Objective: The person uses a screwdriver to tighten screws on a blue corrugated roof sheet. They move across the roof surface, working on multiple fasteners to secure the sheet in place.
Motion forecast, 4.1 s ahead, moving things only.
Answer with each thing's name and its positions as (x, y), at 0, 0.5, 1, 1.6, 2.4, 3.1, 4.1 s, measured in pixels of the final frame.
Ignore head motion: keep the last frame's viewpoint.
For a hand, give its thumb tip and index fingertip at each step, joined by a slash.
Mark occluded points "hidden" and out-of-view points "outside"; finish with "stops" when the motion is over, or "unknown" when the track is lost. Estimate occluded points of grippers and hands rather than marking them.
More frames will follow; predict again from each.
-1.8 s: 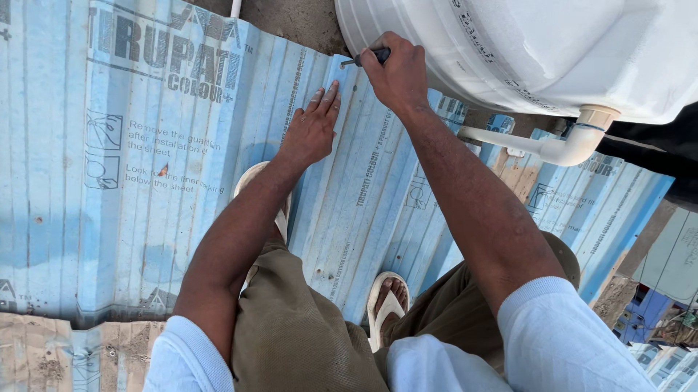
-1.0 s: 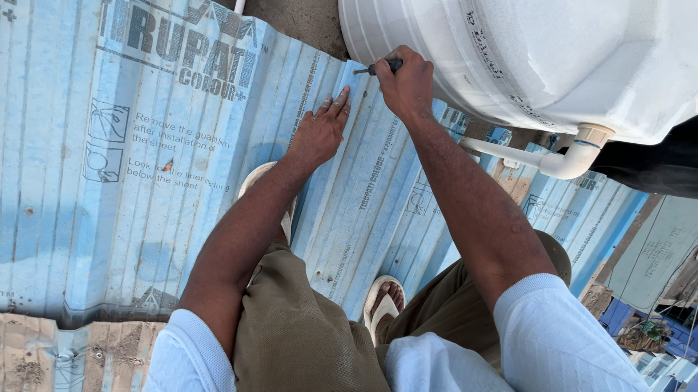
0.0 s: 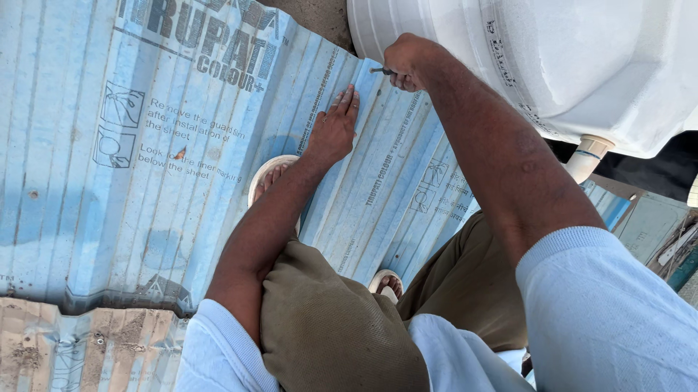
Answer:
black-handled screwdriver: (392, 72) (385, 78) (391, 83) (379, 78) (379, 72) (383, 76) (383, 77)
left hand: (345, 129)/(352, 96) (347, 135)/(356, 95) (354, 136)/(353, 102) (346, 136)/(354, 105) (355, 135)/(351, 109) (354, 153)/(337, 136) (354, 153)/(339, 136)
right hand: (389, 69)/(388, 83) (394, 85)/(406, 84) (395, 80)/(392, 93) (383, 83)/(393, 87) (387, 72)/(397, 66) (393, 81)/(401, 83) (401, 91)/(403, 74)

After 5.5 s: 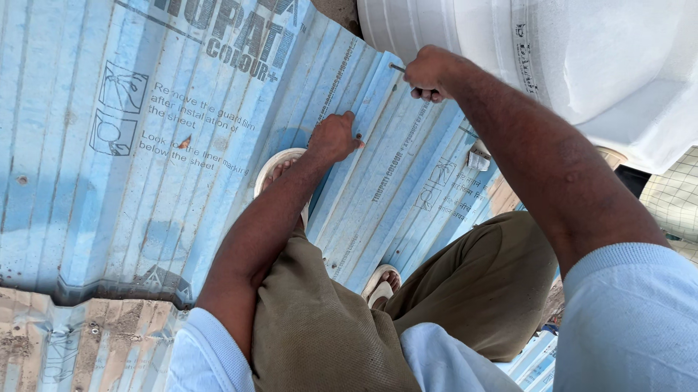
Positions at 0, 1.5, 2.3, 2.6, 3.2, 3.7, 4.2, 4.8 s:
black-handled screwdriver: (404, 71) (407, 64) (431, 64) (436, 61) (428, 57) (432, 65) (433, 71) (416, 69)
left hand: (363, 148)/(348, 126) (407, 72)/(412, 59) (417, 79)/(419, 57) (422, 72)/(423, 58) (419, 75)/(419, 56) (418, 80)/(418, 61) (425, 84)/(429, 66) (407, 85)/(413, 62)
right hand: (414, 79)/(417, 90) (426, 73)/(426, 53) (428, 67)/(442, 60) (429, 74)/(452, 67) (431, 73)/(448, 57) (432, 76)/(446, 68) (442, 85)/(449, 70) (429, 81)/(428, 59)

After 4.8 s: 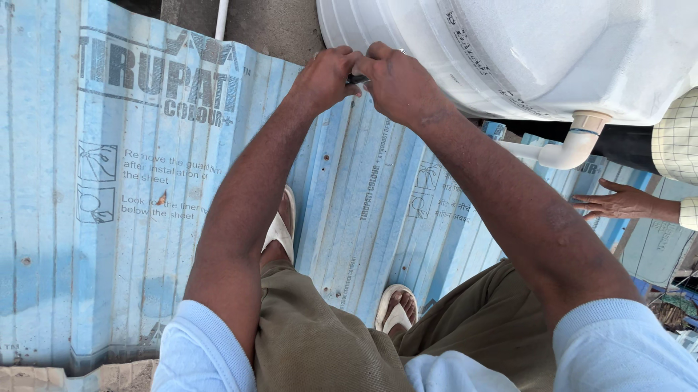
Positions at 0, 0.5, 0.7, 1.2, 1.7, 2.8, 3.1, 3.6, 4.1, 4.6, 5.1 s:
black-handled screwdriver: (357, 78) (352, 87) (388, 85) (380, 162) (376, 164) (374, 87) (374, 83) (377, 85) (366, 93) (361, 92) (359, 85)
left hand: (357, 96)/(356, 73) (357, 86)/(353, 73) (341, 140)/(335, 122) (327, 155)/(318, 158) (323, 162)/(322, 158) (340, 98)/(339, 69) (341, 97)/(338, 71) (343, 97)/(334, 75) (350, 106)/(331, 88) (351, 109)/(333, 89) (354, 106)/(339, 86)
right hand: (368, 85)/(361, 65) (369, 99)/(362, 94) (396, 102)/(394, 87) (384, 175)/(384, 161) (384, 173)/(379, 163) (380, 88)/(385, 91) (384, 77)/(386, 85) (393, 77)/(388, 87) (368, 87)/(371, 103) (364, 101)/(382, 103) (381, 101)/(380, 82)

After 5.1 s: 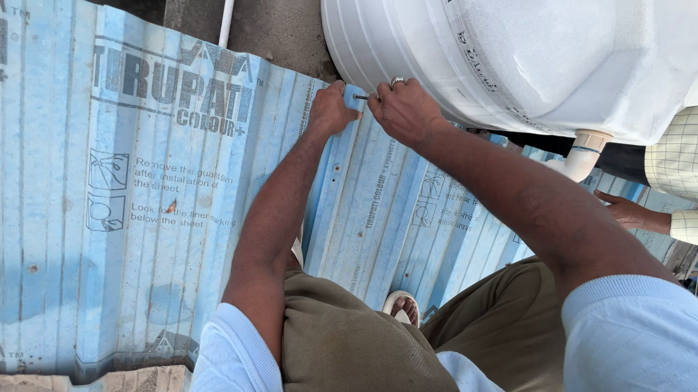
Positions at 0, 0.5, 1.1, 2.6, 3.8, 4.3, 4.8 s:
black-handled screwdriver: (368, 98) (425, 85) (380, 107) (456, 314) hidden outside outside
left hand: (360, 117)/(346, 96) (363, 115)/(354, 95) (357, 112)/(352, 98) outside outside unknown
right hand: (389, 114)/(388, 95) (401, 94)/(411, 110) (368, 117)/(372, 121) (463, 336)/(451, 308) unknown

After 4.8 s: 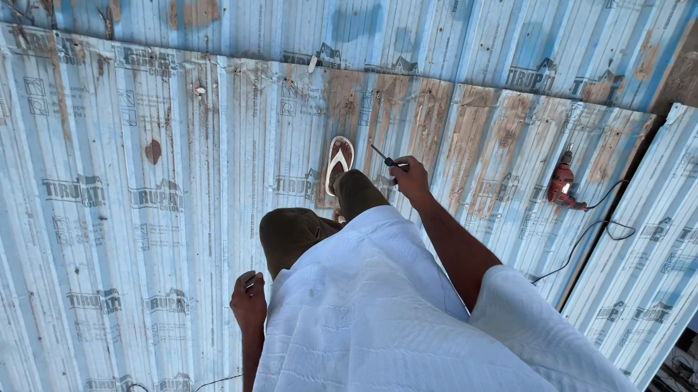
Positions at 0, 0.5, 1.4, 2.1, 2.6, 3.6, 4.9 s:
black-handled screwdriver: (389, 161) (347, 95) (334, 76) (332, 72) (328, 72) (324, 73) (332, 75)
left hand: (261, 272)/(256, 269) (300, 143)/(296, 139) (329, 102)/(318, 88) (329, 102)/(318, 88) (328, 103)/(318, 88) (329, 91)/(322, 78) (330, 76)/(328, 70)
right hand: (392, 166)/(396, 161) (347, 100)/(352, 96) (335, 80)/(340, 77) (335, 71)/(342, 75) (331, 74)/(337, 78) (328, 68)/(336, 70) (333, 75)/(340, 80)

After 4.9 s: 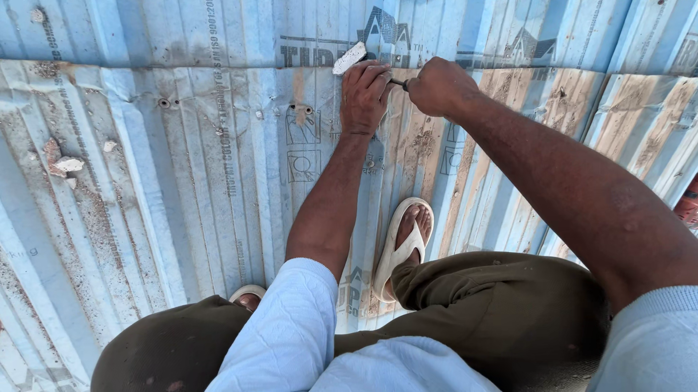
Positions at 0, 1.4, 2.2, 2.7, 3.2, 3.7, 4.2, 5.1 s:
black-handled screwdriver: (405, 84) (385, 77) (398, 79) (421, 78) (420, 83) (403, 73) (435, 75) (429, 78)
left hand: (391, 85)/(388, 72) (378, 84)/(377, 62) (387, 87)/(381, 67) stops
right hand: (410, 86)/(423, 94) (410, 100)/(419, 88) (415, 100)/(419, 82) (415, 88)/(438, 77) (422, 91)/(432, 78) (419, 85)/(412, 67) (423, 80)/(447, 62) (419, 90)/(431, 70)

